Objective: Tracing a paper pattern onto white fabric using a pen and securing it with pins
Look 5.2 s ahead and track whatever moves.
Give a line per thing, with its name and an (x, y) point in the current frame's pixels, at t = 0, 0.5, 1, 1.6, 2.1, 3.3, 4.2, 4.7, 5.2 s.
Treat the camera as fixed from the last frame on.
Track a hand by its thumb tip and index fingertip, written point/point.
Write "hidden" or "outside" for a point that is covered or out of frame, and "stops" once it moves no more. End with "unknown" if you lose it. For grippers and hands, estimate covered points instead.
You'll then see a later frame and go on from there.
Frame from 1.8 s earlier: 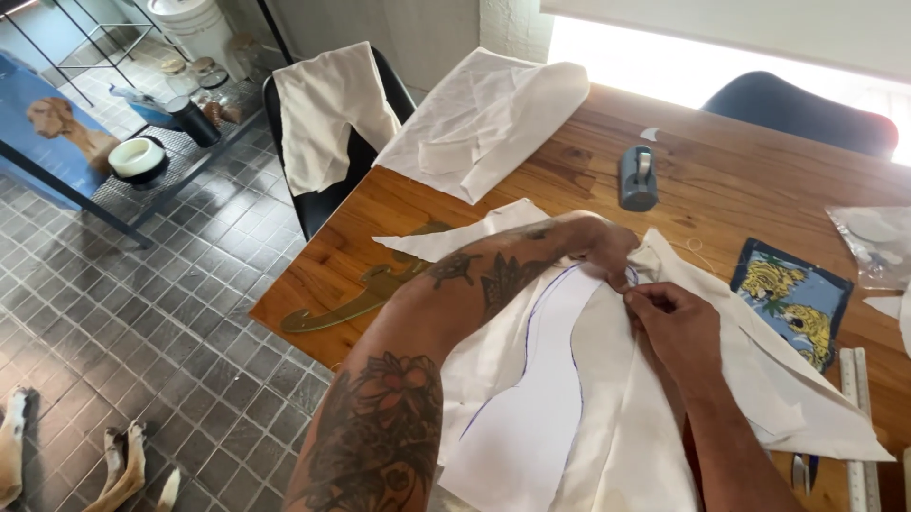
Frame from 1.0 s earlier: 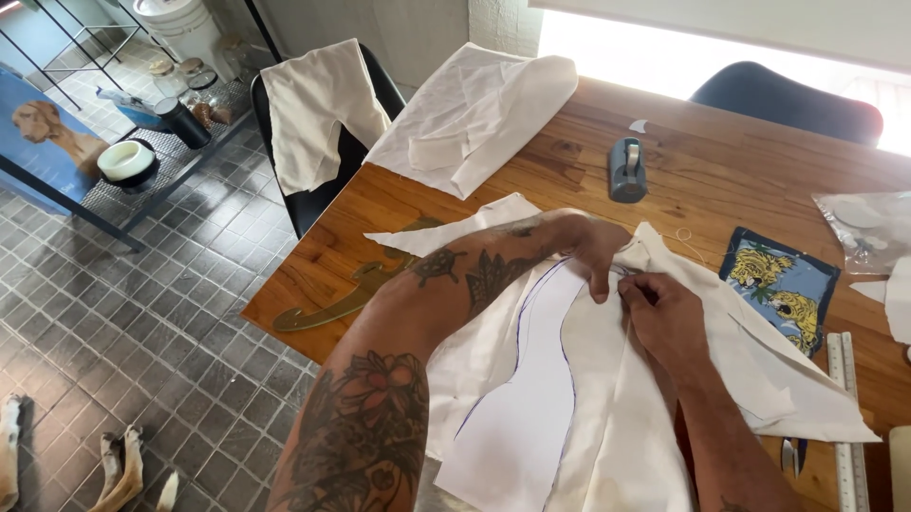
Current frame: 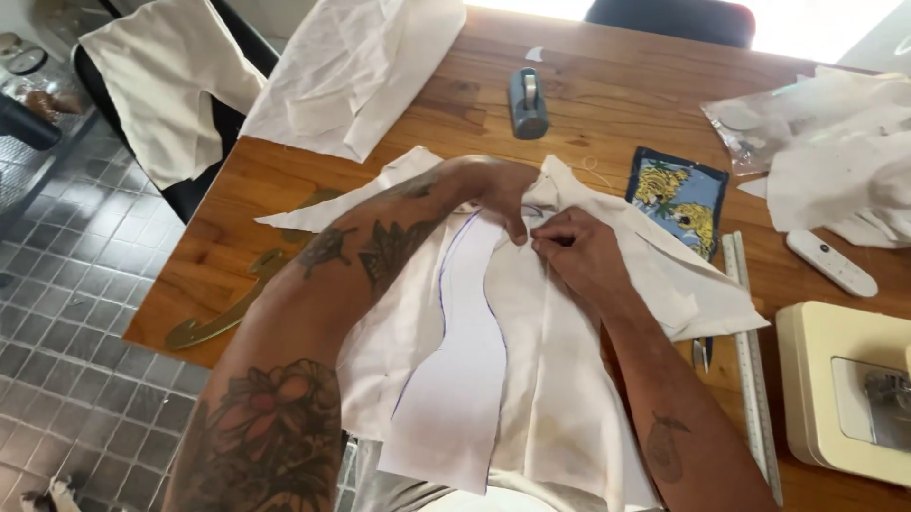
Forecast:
white fabric garment: (527, 327) (531, 300) (519, 292) (519, 296) (519, 296) (526, 310) (534, 305) stops
left hand: (528, 247)/(545, 204) (530, 211)/(535, 174) (529, 198)/(535, 155) (448, 458)/(503, 347) (469, 454)/(482, 384) (523, 446)/(530, 469) (549, 442)/(548, 432) (542, 437)/(552, 447) (541, 432)/(541, 428)
right hand: (535, 243)/(534, 230) (587, 215)/(587, 203) (661, 183)/(661, 179) (694, 174)/(702, 179) (544, 304)/(538, 309) (542, 369)/(539, 375) (543, 378)/(542, 391) (533, 385)/(535, 389) (544, 373)/(543, 381)

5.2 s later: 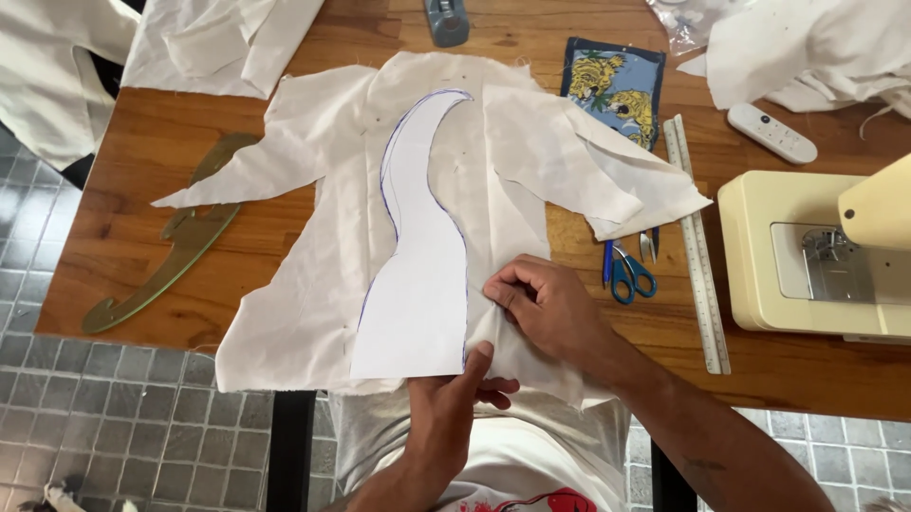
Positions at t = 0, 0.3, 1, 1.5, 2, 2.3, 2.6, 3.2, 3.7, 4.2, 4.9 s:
left hand: (489, 342)/(493, 340) (493, 345)/(494, 352) (488, 348)/(487, 351) (488, 349)/(487, 350) (488, 348)/(486, 349) (487, 347)/(487, 349) (487, 349)/(485, 352) (477, 399)/(484, 420) (341, 292)/(342, 240) (348, 279)/(322, 218) (332, 214)/(300, 165)
right hand: (487, 285)/(489, 293) (487, 287)/(487, 288) (494, 300)/(485, 297) (494, 307)/(491, 302) (494, 310)/(486, 303) (494, 310)/(483, 306) (495, 309)/(485, 308) (505, 315)/(493, 296) (459, 269)/(474, 215) (432, 276)/(472, 208) (365, 294)/(381, 214)

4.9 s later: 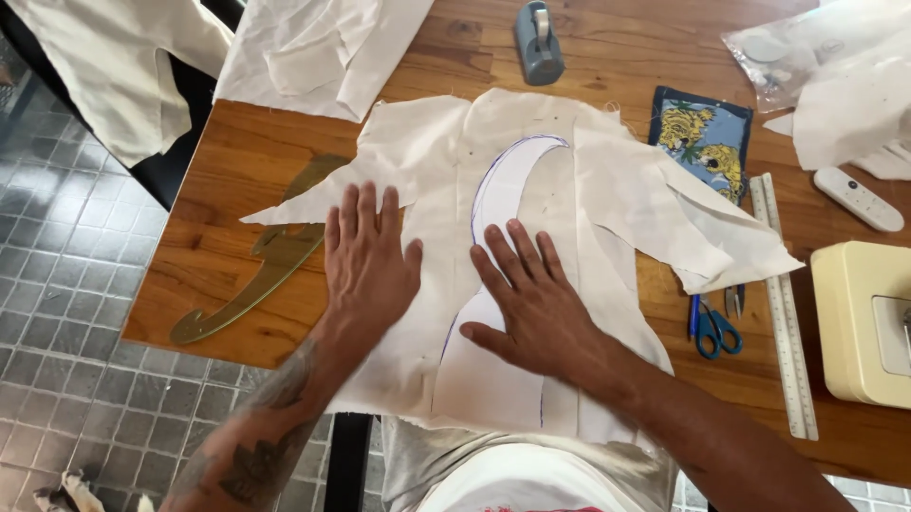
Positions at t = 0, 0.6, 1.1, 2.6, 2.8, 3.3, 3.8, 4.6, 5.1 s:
left hand: (423, 245)/(394, 195) (479, 276)/(472, 215) (440, 251)/(405, 231) (428, 245)/(417, 247) (427, 245)/(418, 245) (423, 243)/(415, 246) (425, 249)/(414, 231) (421, 235)/(398, 216) (470, 224)/(471, 197)
right hand: (457, 329)/(473, 249) (682, 144)/(693, 136) (729, 115)/(727, 114) (444, 233)/(442, 225) (442, 238)/(438, 227) (444, 238)/(435, 226) (455, 235)/(446, 229) (462, 242)/(444, 241) (495, 204)/(487, 187)

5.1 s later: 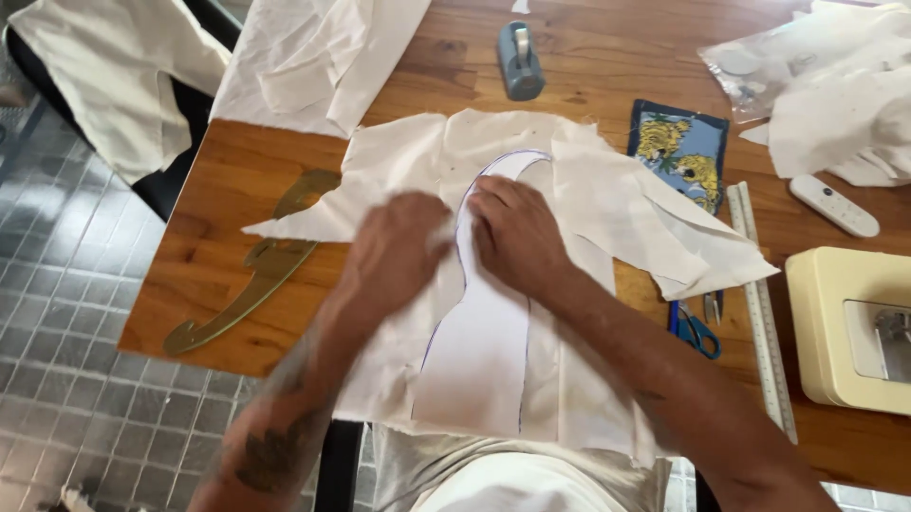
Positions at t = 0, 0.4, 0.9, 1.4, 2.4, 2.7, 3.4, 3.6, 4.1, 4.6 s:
white fabric garment: (512, 270) (512, 270) (512, 270) (515, 261) (502, 240) stops
curved white paper pattern: (490, 284) (490, 284) (490, 284) (490, 284) (495, 259) (495, 260) (497, 263) (497, 262) (502, 264) (520, 260)
left hand: (450, 238)/(451, 212) (523, 421)/(521, 293) (458, 323)/(433, 238) (457, 160)/(441, 127) (416, 363)/(411, 354) (427, 380)/(423, 373) (420, 400)/(409, 386) (409, 387)/(406, 378) (438, 399)/(428, 380) (431, 388)/(446, 382)
right hand: (475, 218)/(468, 202) (506, 222)/(513, 170) (542, 164)/(553, 150) (559, 144)/(570, 138) (482, 227)/(513, 216) (483, 229)/(503, 221) (537, 420)/(535, 406) (539, 414)/(538, 406) (521, 408)/(526, 390) (518, 416)/(510, 401)

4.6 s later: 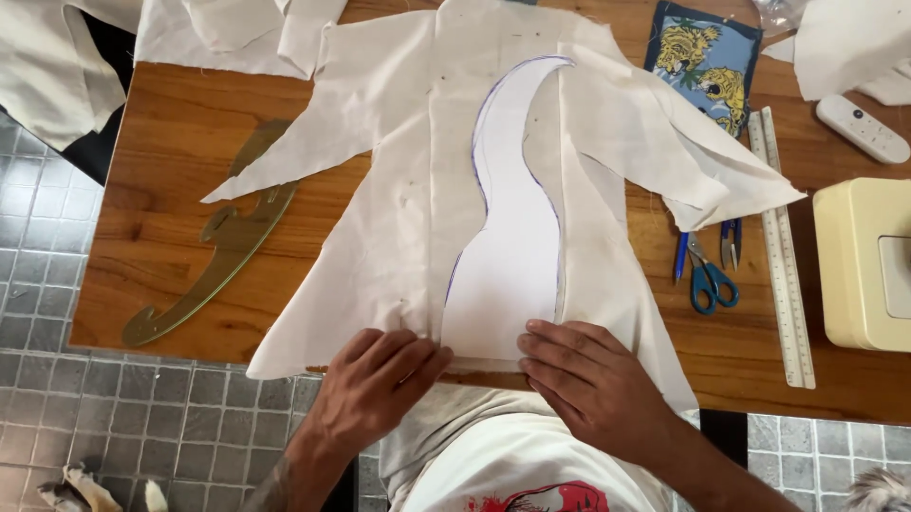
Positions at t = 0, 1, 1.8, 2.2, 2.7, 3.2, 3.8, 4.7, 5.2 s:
curved white paper pattern: (520, 208) (492, 211) stops
blue pen: (680, 255) (680, 255) (680, 255) (680, 255) (662, 214) (706, 287) (573, 278) (595, 306) (584, 304)
left hand: (430, 354)/(446, 348) (419, 363)/(428, 360) (478, 358)/(470, 329) (510, 311)/(509, 271) (579, 370)/(505, 290) (594, 391)/(505, 290) (593, 393)/(510, 288) (595, 394)/(526, 295) (590, 429)/(562, 323)
right hand: (527, 378)/(518, 363) (533, 378)/(529, 358) (532, 373)/(527, 354) (571, 358)/(554, 343) (670, 235)/(687, 264) (713, 341)/(717, 357) (544, 274)/(524, 257) (555, 291)/(550, 287) (547, 288)/(537, 290)

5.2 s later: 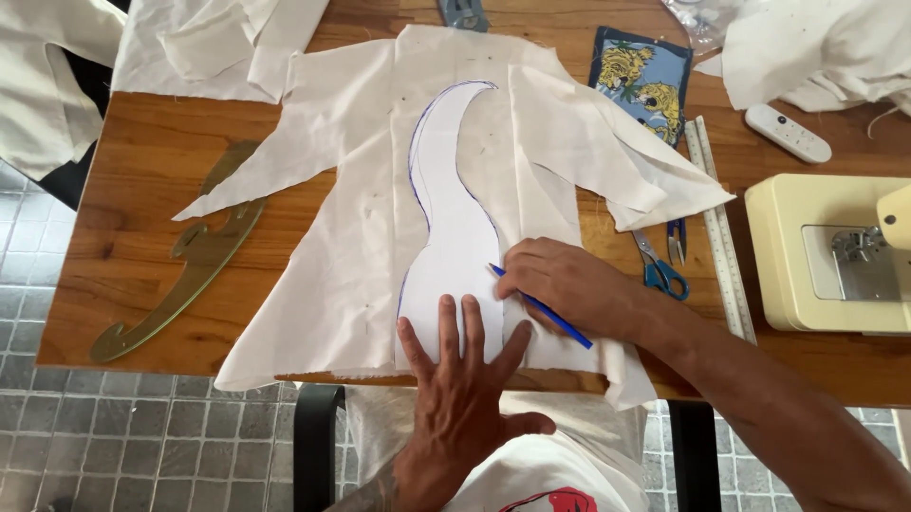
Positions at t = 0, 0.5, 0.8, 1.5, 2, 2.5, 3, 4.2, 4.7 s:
blue pen: (541, 306) (539, 304) (543, 304) (556, 309) (566, 304) (577, 279) (551, 355) (493, 384) (497, 376)
left hand: (557, 430)/(524, 327) (547, 437)/(526, 326) (547, 436)/(526, 324) (543, 433)/(525, 326) (538, 436)/(526, 326) (545, 438)/(507, 316) (517, 413)/(495, 320) (399, 361)/(400, 355) (404, 338)/(395, 343)
right hand: (506, 293)/(497, 295) (508, 293)/(497, 294) (510, 291)/(499, 295) (518, 298)/(508, 301) (530, 299)/(524, 296) (543, 268)/(528, 257) (527, 343)/(505, 337) (461, 368)/(461, 357) (459, 378)/(461, 353)

